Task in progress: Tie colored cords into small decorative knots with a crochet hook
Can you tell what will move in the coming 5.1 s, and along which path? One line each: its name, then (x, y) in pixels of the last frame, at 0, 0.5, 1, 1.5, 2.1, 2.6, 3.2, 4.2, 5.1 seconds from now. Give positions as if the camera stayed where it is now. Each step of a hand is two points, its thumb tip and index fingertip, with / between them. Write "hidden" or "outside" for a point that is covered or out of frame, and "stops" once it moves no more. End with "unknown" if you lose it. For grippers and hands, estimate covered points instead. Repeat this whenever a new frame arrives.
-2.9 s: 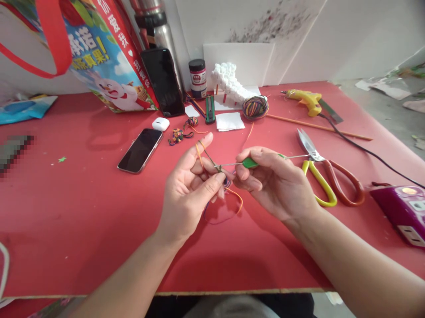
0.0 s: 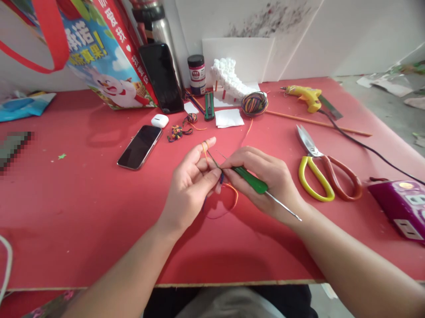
green-handled crochet hook: (251, 179) (248, 180) (249, 171) (250, 176) (247, 186) (253, 164) (252, 171) (257, 168) (251, 169)
left hand: (225, 167)/(217, 140) (227, 171)/(220, 146) (226, 171)/(216, 143) (225, 171)/(214, 145) (227, 173)/(219, 147) (224, 171)/(216, 149) (228, 171)/(216, 143) (225, 162)/(220, 169) (229, 164)/(221, 170)
right hand: (226, 174)/(219, 175) (226, 174)/(221, 177) (225, 170)/(223, 170) (226, 173)/(221, 172) (229, 174)/(224, 179) (226, 164)/(223, 161) (224, 172)/(225, 171) (225, 164)/(228, 164) (223, 165)/(225, 166)

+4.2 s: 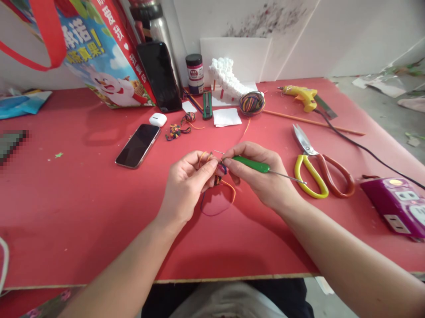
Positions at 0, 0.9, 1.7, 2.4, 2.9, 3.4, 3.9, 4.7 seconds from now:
green-handled crochet hook: (253, 165) (247, 166) (248, 174) (253, 168) (243, 180) (248, 174) (249, 156) hidden
left hand: (222, 160)/(217, 166) (226, 161)/(218, 167) (227, 170)/(217, 174) (224, 165)/(215, 171) (225, 170)/(216, 177) (229, 172)/(219, 171) (226, 168)/(217, 170) (224, 175)/(218, 176)
right hand: (222, 161)/(225, 162) (220, 163)/(222, 164) (229, 167)/(227, 172) (225, 165)/(224, 165) (227, 169)/(219, 172) (227, 168)/(226, 170) (246, 156)/(236, 146) (228, 171)/(224, 178)

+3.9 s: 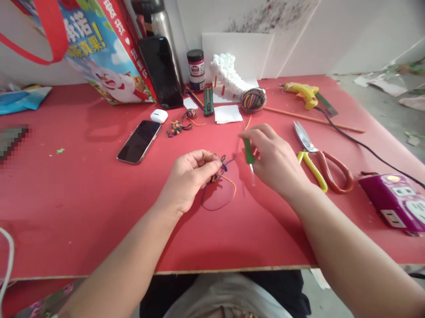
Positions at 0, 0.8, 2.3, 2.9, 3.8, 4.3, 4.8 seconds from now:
green-handled crochet hook: (249, 152) hidden hidden hidden (234, 131) stops
small multicolored cord knot with loops: (218, 171) (222, 171) (219, 150) (221, 168) (215, 164) (213, 166) (215, 163)
left hand: (227, 163)/(218, 165) (224, 170)/(218, 171) (214, 157)/(221, 142) (227, 156)/(226, 171) (221, 150)/(212, 158) stops
right hand: (246, 152)/(236, 142) (228, 167)/(224, 174) (223, 136)/(224, 154) (223, 138)/(221, 156) (220, 149)/(228, 167) (225, 150)/(235, 164) (230, 147)/(237, 160)

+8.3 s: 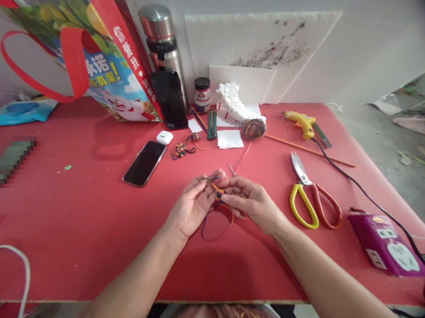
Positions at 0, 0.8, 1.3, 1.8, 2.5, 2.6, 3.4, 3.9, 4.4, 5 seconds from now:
small multicolored cord knot with loops: (219, 193) (220, 187) (217, 185) (227, 196) (224, 193) (223, 195) (225, 200) (227, 196) stops
left hand: (209, 180)/(205, 180) (213, 179)/(205, 173) (222, 189)/(214, 186) (232, 201)/(225, 197) (228, 195)/(218, 189) (228, 193)/(219, 192) (230, 201)/(222, 200) (230, 201)/(225, 197) (228, 199)/(220, 196) (226, 194)/(221, 193)
right hand: (219, 196)/(220, 188) (223, 193)/(225, 178) (225, 191)/(226, 174) (227, 194)/(227, 178) (228, 198)/(227, 175) (227, 200)/(226, 175) (228, 207)/(223, 181) (231, 195)/(227, 180) (228, 202)/(226, 187) (229, 196)/(228, 180)

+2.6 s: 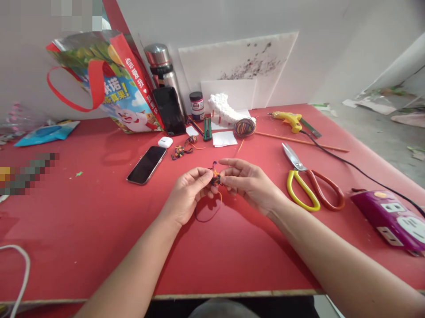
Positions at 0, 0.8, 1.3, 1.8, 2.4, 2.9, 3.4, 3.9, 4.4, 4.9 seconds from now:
left hand: (218, 173)/(212, 178) (221, 179)/(216, 184) (220, 180)/(218, 181) (219, 178)/(214, 181) (218, 176)/(215, 178) (220, 179)/(218, 181) (211, 173)/(215, 176) (205, 165)/(217, 169) (213, 175)/(214, 171) (217, 174)/(212, 172)
right hand: (219, 180)/(219, 163) (219, 185)/(216, 167) (222, 176)/(220, 166) (219, 181)/(219, 172) (221, 177)/(221, 167) (222, 186)/(218, 167) (225, 172)/(223, 163) (228, 175)/(225, 159) (222, 170)/(226, 172) (220, 181)/(223, 177)

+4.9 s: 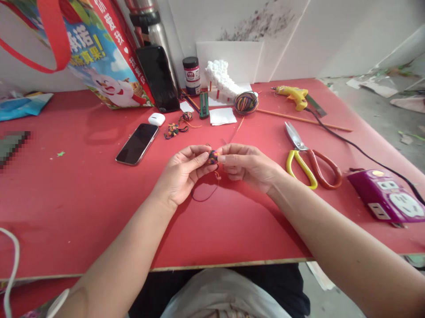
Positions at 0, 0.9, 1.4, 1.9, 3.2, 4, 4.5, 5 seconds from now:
small multicolored cord knot with loops: (213, 157) (218, 155) (214, 153) (216, 163) (218, 163) (215, 173) (216, 175) (220, 170)
left hand: (213, 153)/(208, 151) (220, 161)/(215, 151) (216, 160)/(210, 148) (215, 166)/(214, 152) (228, 161)/(220, 160) (225, 160)/(217, 164) (229, 160)/(217, 164) (224, 161)/(216, 164)
right hand: (217, 159)/(219, 156) (220, 157)/(218, 142) (222, 154)/(220, 144) (222, 143)/(220, 146) (220, 158)/(222, 150) (218, 156)/(220, 152) (219, 157)/(225, 157) (222, 156)/(230, 154)

